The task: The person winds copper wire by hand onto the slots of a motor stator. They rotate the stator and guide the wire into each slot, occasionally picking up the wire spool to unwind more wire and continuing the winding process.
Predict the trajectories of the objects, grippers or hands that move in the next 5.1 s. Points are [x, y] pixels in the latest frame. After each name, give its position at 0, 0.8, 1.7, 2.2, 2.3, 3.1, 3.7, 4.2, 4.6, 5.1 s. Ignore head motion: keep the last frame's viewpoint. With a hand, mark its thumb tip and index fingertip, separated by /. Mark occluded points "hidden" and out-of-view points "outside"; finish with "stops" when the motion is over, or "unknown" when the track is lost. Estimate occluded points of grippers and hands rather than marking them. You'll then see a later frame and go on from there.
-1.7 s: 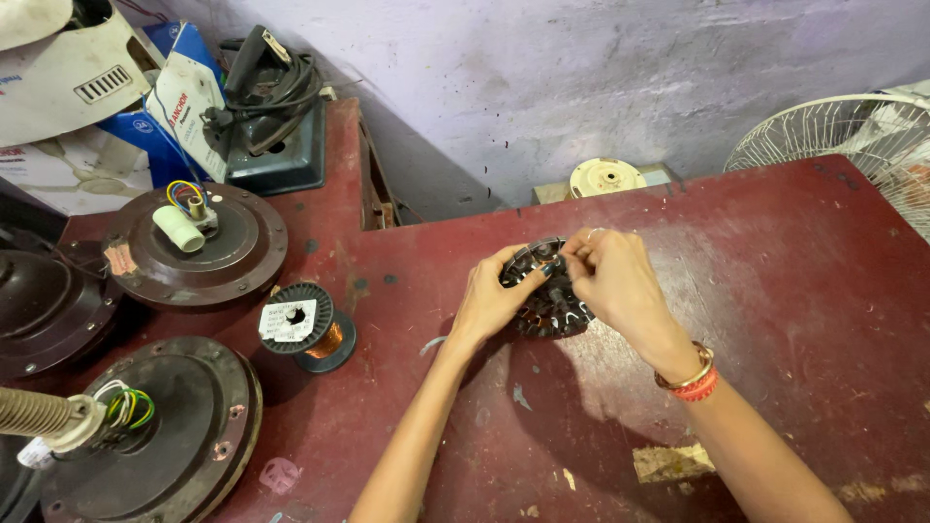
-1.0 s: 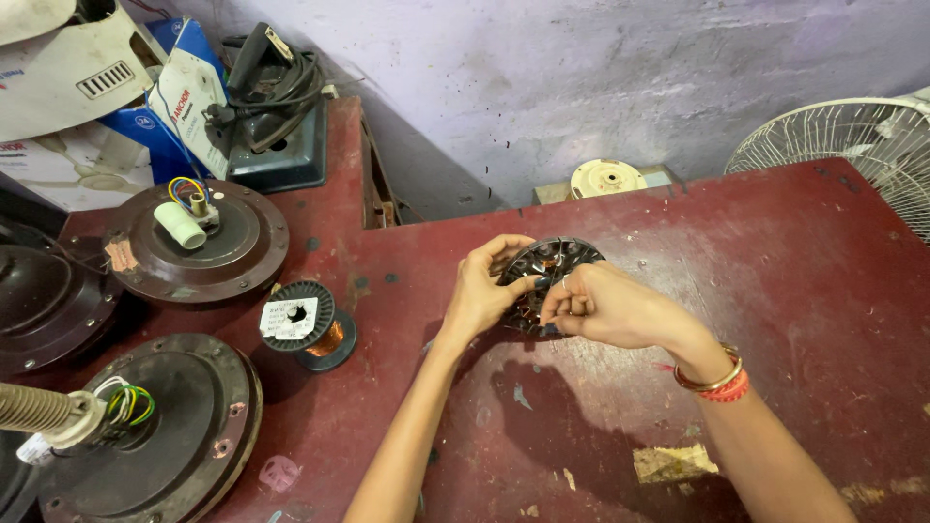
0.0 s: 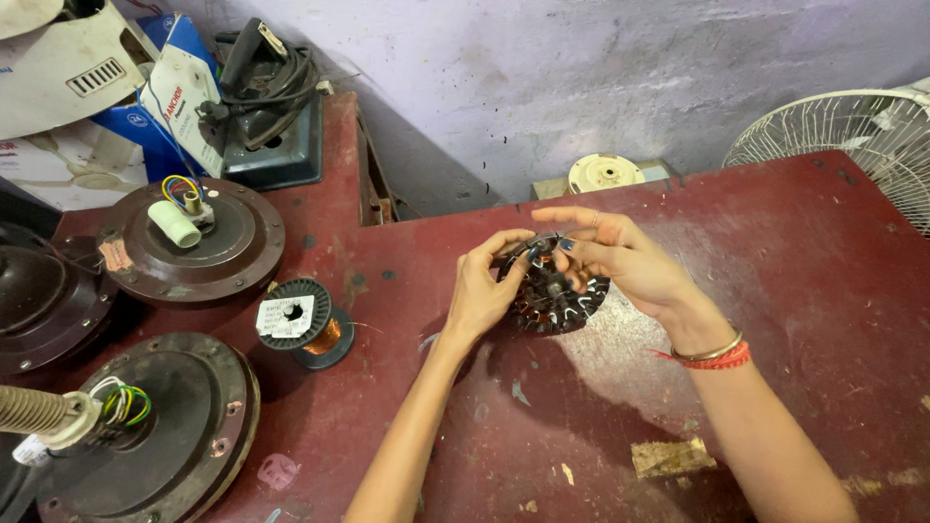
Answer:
left hand: [526, 255]/[528, 234] [530, 255]/[532, 232] [537, 270]/[542, 254] [541, 276]/[542, 252] [542, 275]/[544, 257] [551, 281]/[530, 237] [533, 261]/[526, 218] [535, 258]/[519, 228] stops
right hand: [567, 251]/[538, 220] [565, 254]/[534, 215] [573, 239]/[574, 249] [572, 250]/[567, 260] [569, 252]/[564, 261] [560, 315]/[555, 320] [562, 255]/[538, 243] [548, 255]/[524, 233] stops

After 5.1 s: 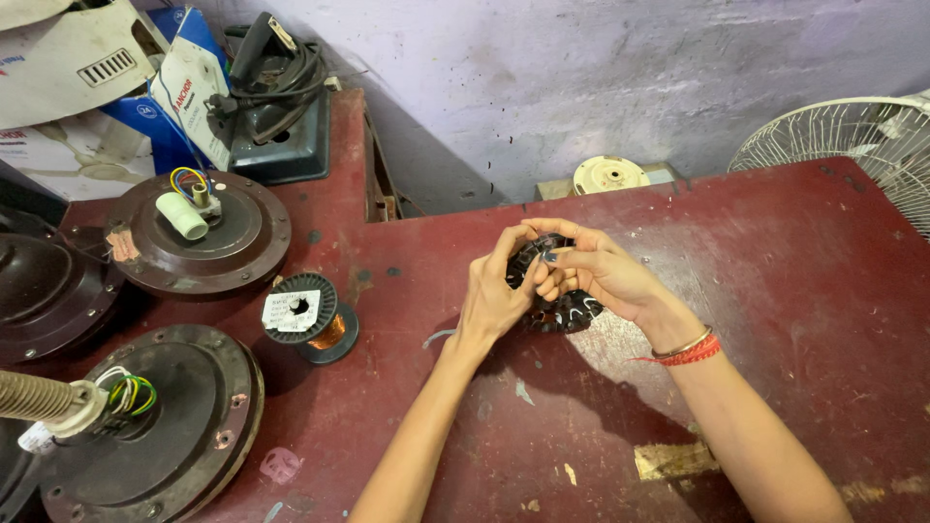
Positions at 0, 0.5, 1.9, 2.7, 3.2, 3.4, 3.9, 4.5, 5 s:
left hand: [539, 256]/[532, 229] [540, 261]/[525, 233] [548, 280]/[549, 244] [544, 286]/[548, 245] [548, 287]/[550, 235] [548, 288]/[552, 237] [549, 289]/[554, 226] [545, 289]/[547, 250] [559, 287]/[548, 232]
right hand: [553, 255]/[528, 228] [565, 247]/[539, 228] [580, 236]/[573, 232] [566, 250]/[567, 237] [575, 247]/[574, 230] [577, 246]/[575, 230] [580, 249]/[572, 228] [574, 270]/[565, 233] [566, 296]/[545, 246]

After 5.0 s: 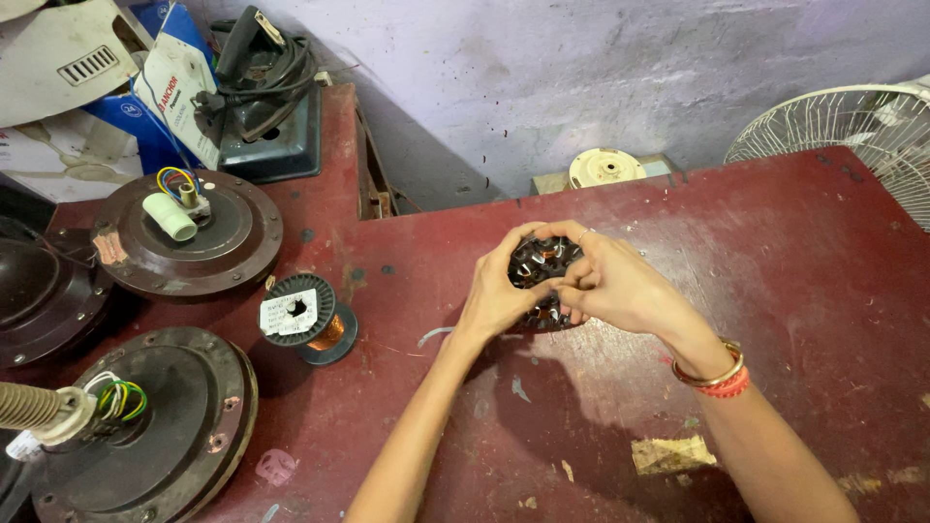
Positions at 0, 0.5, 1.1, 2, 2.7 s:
black motor stator with copper windings: [549, 276] [554, 276] [566, 268] [560, 281] [563, 282]
black copper wire spool with white label: [307, 317] [307, 317] [324, 320] [411, 344] [411, 344]
left hand: [556, 283]/[544, 227] [541, 264]/[536, 213] [534, 259]/[540, 221] [535, 264]/[537, 224] [533, 258]/[525, 210]
right hand: [563, 293]/[541, 242] [559, 293]/[542, 281] [535, 366]/[512, 368] [684, 402]/[648, 400] [608, 212]/[585, 185]

